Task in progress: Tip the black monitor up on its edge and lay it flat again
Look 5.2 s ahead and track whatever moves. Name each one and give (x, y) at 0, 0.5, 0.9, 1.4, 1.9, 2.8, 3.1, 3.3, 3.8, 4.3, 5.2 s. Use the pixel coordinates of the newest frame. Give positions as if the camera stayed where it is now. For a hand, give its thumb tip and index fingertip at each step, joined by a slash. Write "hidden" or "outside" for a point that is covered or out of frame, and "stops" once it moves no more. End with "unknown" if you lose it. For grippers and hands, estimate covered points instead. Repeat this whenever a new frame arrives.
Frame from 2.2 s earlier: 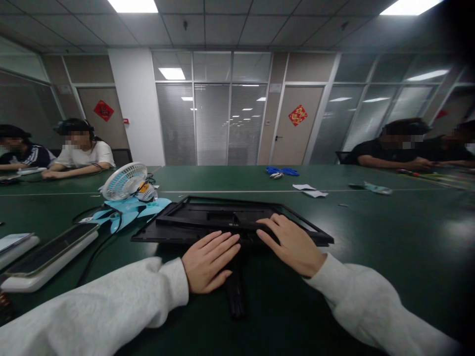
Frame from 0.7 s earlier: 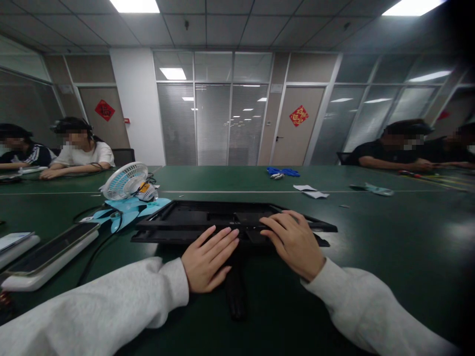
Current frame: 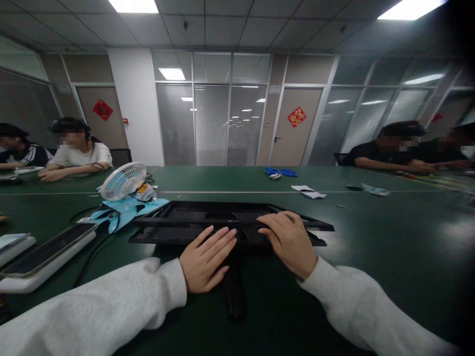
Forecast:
right hand: (261, 228)/(258, 222) (260, 230)/(257, 223) (260, 230)/(256, 222) (260, 228)/(254, 220) (262, 227)/(254, 219) (260, 228)/(252, 219) (260, 226)/(252, 218) (258, 226)/(250, 220) (257, 233)/(250, 225) (258, 239)/(250, 231) (252, 246)/(246, 230)

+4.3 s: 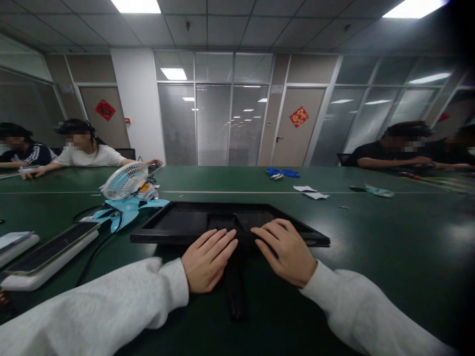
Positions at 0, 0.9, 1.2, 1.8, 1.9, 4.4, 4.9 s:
left hand: (222, 263)/(238, 242) (222, 264)/(238, 243) (217, 259)/(237, 244) (218, 245)/(226, 228) (216, 245)/(226, 229) unknown
right hand: (260, 241)/(252, 233) (254, 248)/(248, 232) (256, 250)/(251, 236) (260, 244)/(251, 230) (260, 243)/(251, 229) (238, 194)/(238, 192) unknown

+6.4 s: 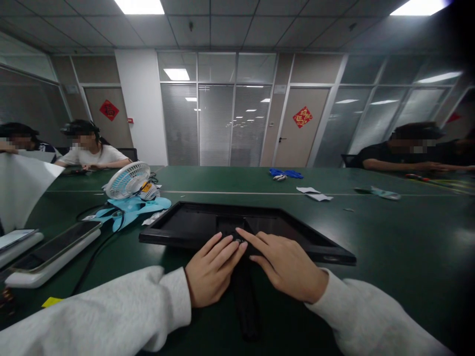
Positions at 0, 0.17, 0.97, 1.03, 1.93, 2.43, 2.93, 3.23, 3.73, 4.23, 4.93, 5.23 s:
black monitor: (237, 224) (237, 226) (303, 212) (313, 211) (331, 214) (341, 216) (341, 216) (342, 215) (336, 214) (287, 209) (239, 220) (238, 223)
left hand: (228, 270)/(245, 247) (228, 269)/(245, 247) (227, 272)/(233, 252) (227, 272)/(233, 251) (225, 273)/(232, 253) (225, 274)/(232, 254) (225, 273)/(232, 254) (226, 273)/(232, 254) (226, 271)/(234, 252) (227, 272)/(237, 249) (225, 269)/(242, 243) (227, 269)/(243, 246)
right hand: (255, 256)/(239, 231) (255, 254)/(240, 231) (291, 218)/(293, 208) (297, 217)/(301, 208) unknown

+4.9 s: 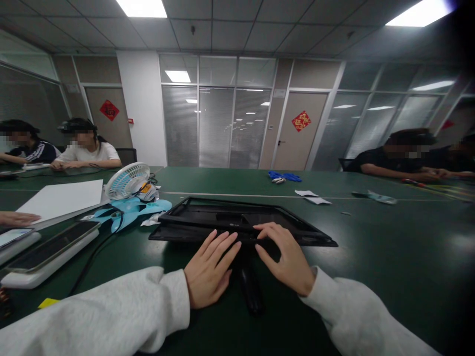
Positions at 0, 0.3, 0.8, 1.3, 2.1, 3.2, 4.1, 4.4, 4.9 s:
left hand: (225, 269)/(241, 244) (227, 269)/(242, 247) (229, 266)/(237, 235) (226, 266)/(238, 237) stops
right hand: (260, 245)/(261, 243) (260, 247)/(256, 243) (260, 241)/(264, 233) (264, 239)/(269, 234) (268, 239)/(264, 230) stops

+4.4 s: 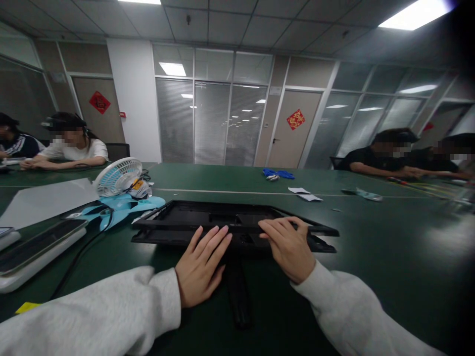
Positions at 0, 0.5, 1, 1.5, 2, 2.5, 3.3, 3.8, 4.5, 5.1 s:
right hand: (264, 232)/(257, 226) (263, 235)/(256, 228) (263, 242)/(259, 236) (250, 262)/(236, 240) (252, 259)/(236, 240) stops

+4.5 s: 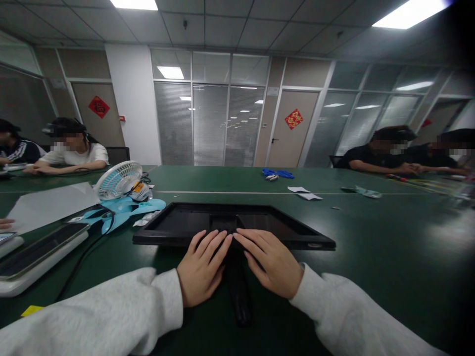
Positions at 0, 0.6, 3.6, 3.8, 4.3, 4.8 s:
left hand: (221, 265)/(233, 238) (221, 265)/(233, 238) (221, 208)/(220, 204) (221, 205)/(220, 200) (222, 204)/(221, 200) (226, 220)/(220, 222)
right hand: (251, 254)/(234, 236) (251, 255)/(233, 236) (221, 205)/(221, 202) unknown

